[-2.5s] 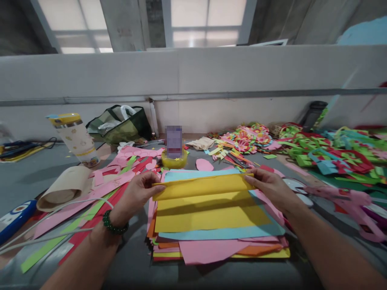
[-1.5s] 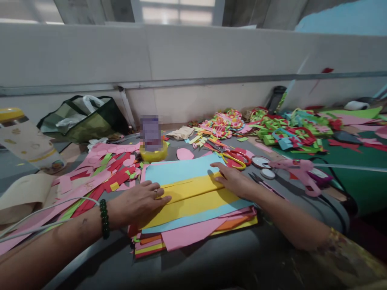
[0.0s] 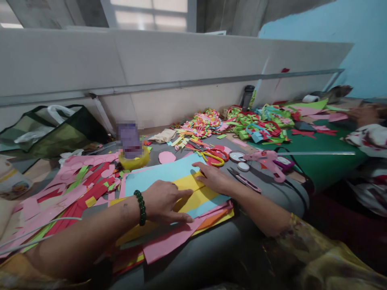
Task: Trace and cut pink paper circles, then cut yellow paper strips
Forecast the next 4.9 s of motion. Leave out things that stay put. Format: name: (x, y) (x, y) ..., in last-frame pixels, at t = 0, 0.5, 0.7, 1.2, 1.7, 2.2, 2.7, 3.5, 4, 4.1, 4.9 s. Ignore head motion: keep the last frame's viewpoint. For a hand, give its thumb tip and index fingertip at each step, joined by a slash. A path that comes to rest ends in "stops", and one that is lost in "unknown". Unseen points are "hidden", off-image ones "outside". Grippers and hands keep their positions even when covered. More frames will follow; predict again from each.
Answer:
folded yellow paper: (172, 188) (175, 187) (186, 180) (172, 191) (166, 194) (166, 193) (166, 193) (167, 193) (168, 193) (167, 192) (168, 196)
left hand: (194, 222)/(193, 194) (202, 217)/(202, 190) (209, 214)/(207, 186) (196, 229)/(192, 193) (144, 249)/(138, 216) (135, 248)/(132, 218) (131, 252)/(129, 221) (137, 254)/(134, 220) (137, 253)/(131, 221) (137, 254)/(131, 221) (122, 245)/(124, 225)
right hand: (198, 177)/(192, 165) (200, 175)/(197, 167) (201, 175)/(198, 167) (202, 174)/(196, 167) (202, 172)/(196, 166) (202, 172)/(197, 166) (203, 171)/(196, 166) (195, 190)/(189, 192) (188, 197)/(178, 192) (175, 209)/(166, 200) (204, 191)/(203, 188)

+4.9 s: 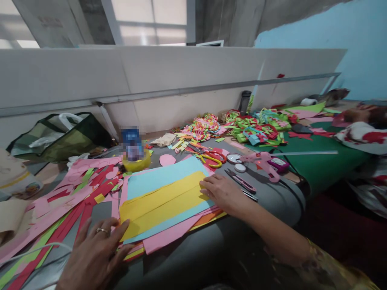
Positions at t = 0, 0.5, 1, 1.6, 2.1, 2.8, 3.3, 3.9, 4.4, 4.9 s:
folded yellow paper: (168, 195) (174, 188) (167, 192) (168, 191) (166, 194) (164, 194) (163, 200) (163, 202) (163, 203) hidden
black and silver craft knife: (247, 194) (247, 194) (240, 186) (240, 180) (230, 186) (234, 193) (230, 192) (227, 197) (225, 199) (217, 202)
left hand: (125, 240)/(127, 222) (185, 193)/(174, 187) (180, 192)/(177, 189) (179, 192)/(176, 194) (179, 195)/(180, 197) (180, 193)/(183, 178) (196, 218)/(200, 193) unknown
right hand: (202, 190)/(201, 188) (227, 182)/(225, 181) (234, 192)/(236, 187) (243, 185)/(244, 186) (238, 193)/(231, 185) (232, 200)/(227, 195) (230, 197)/(222, 194) (233, 200)/(221, 198) (229, 203)/(219, 202) (220, 206)/(211, 204)

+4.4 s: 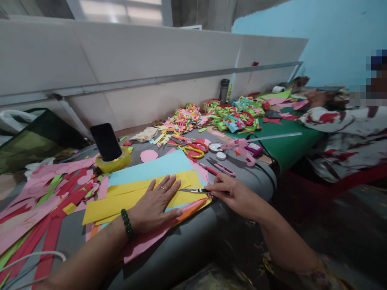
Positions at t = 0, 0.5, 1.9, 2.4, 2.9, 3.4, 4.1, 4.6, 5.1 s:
folded yellow paper: (144, 201) hidden (161, 197) (161, 198) (161, 198) (162, 198) (160, 193) stops
black and silver craft knife: (201, 191) (195, 195) (194, 193) (195, 193) (188, 198) (182, 205) (173, 209) (148, 221) (138, 232)
right hand: (210, 191)/(201, 191) (203, 195)/(194, 194) (205, 193)/(195, 190) (206, 193)/(196, 190) (199, 199)/(190, 197) (195, 206)/(184, 205) (187, 208)/(176, 210) (162, 219)/(154, 223) (158, 224)/(150, 231)

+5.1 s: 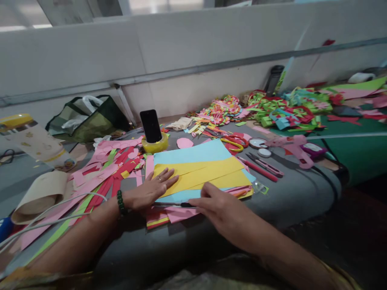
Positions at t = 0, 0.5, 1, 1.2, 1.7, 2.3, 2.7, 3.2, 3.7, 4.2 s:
folded yellow paper: (200, 177) (198, 176) (194, 180) (191, 180) (191, 176) (189, 174) (184, 170) (183, 168) (185, 168) (186, 166)
black and silver craft knife: (184, 205) (250, 164) (264, 178) (264, 178) hidden hidden hidden hidden hidden hidden
left hand: (168, 187)/(178, 177) (178, 194)/(178, 183) (171, 188)/(171, 196) (168, 186)/(165, 194) (165, 180)/(164, 186) (165, 182)/(164, 175) (159, 172)/(157, 174) (157, 170)/(156, 175) (152, 169)/(151, 175) (148, 169)/(147, 174)
right hand: (202, 203)/(192, 207) (259, 169)/(254, 171) (205, 186)/(202, 185) (204, 180)/(203, 185) (200, 182)/(198, 172) (196, 176)/(199, 175) (193, 171)/(198, 171) (192, 170)/(197, 171) (202, 169)/(208, 168) (220, 159)/(222, 161)

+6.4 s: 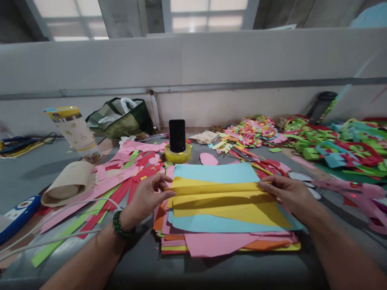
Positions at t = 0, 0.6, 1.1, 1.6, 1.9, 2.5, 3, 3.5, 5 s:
folded yellow paper: (215, 190) (210, 204) (211, 203) (213, 201) (214, 203) (218, 201) (226, 199) (240, 198) (211, 204)
left hand: (176, 191)/(172, 182) (175, 206)/(171, 204) (169, 202)/(184, 186) (192, 213)/(204, 214) (206, 216)/(217, 207) (227, 223)/(232, 208) (255, 246)/(244, 210) (275, 237)/(264, 208) (167, 250)/(169, 209)
right hand: (257, 181)/(258, 187) (247, 194)/(250, 198) (247, 196)/(248, 193) (248, 197)/(247, 193) (247, 198)/(246, 193) (247, 199)/(245, 193) (248, 199)/(249, 190) (259, 197)/(253, 189) (254, 191)/(252, 189)

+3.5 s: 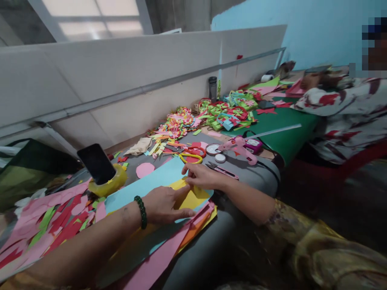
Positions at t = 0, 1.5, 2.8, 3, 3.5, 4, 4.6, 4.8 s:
folded yellow paper: (172, 192) (151, 215) (148, 215) (149, 218) (155, 216) (152, 212) (147, 210) (145, 213)
black and silver craft knife: hidden hidden (221, 188) (221, 188) hidden hidden (213, 186) (207, 185)
left hand: (195, 214)/(192, 188) outside/(107, 255) (160, 249)/(140, 214) (160, 248)/(141, 215) (158, 251)/(141, 217) (163, 210)/(156, 200) (165, 204)/(168, 193) (164, 204)/(169, 197)
right hand: (188, 180)/(183, 176) (183, 177)/(183, 176) (181, 187)/(167, 188) (174, 209)/(158, 213) (204, 190)/(189, 191) (212, 180)/(215, 175) (225, 182)/(227, 183) (221, 187)/(219, 188)

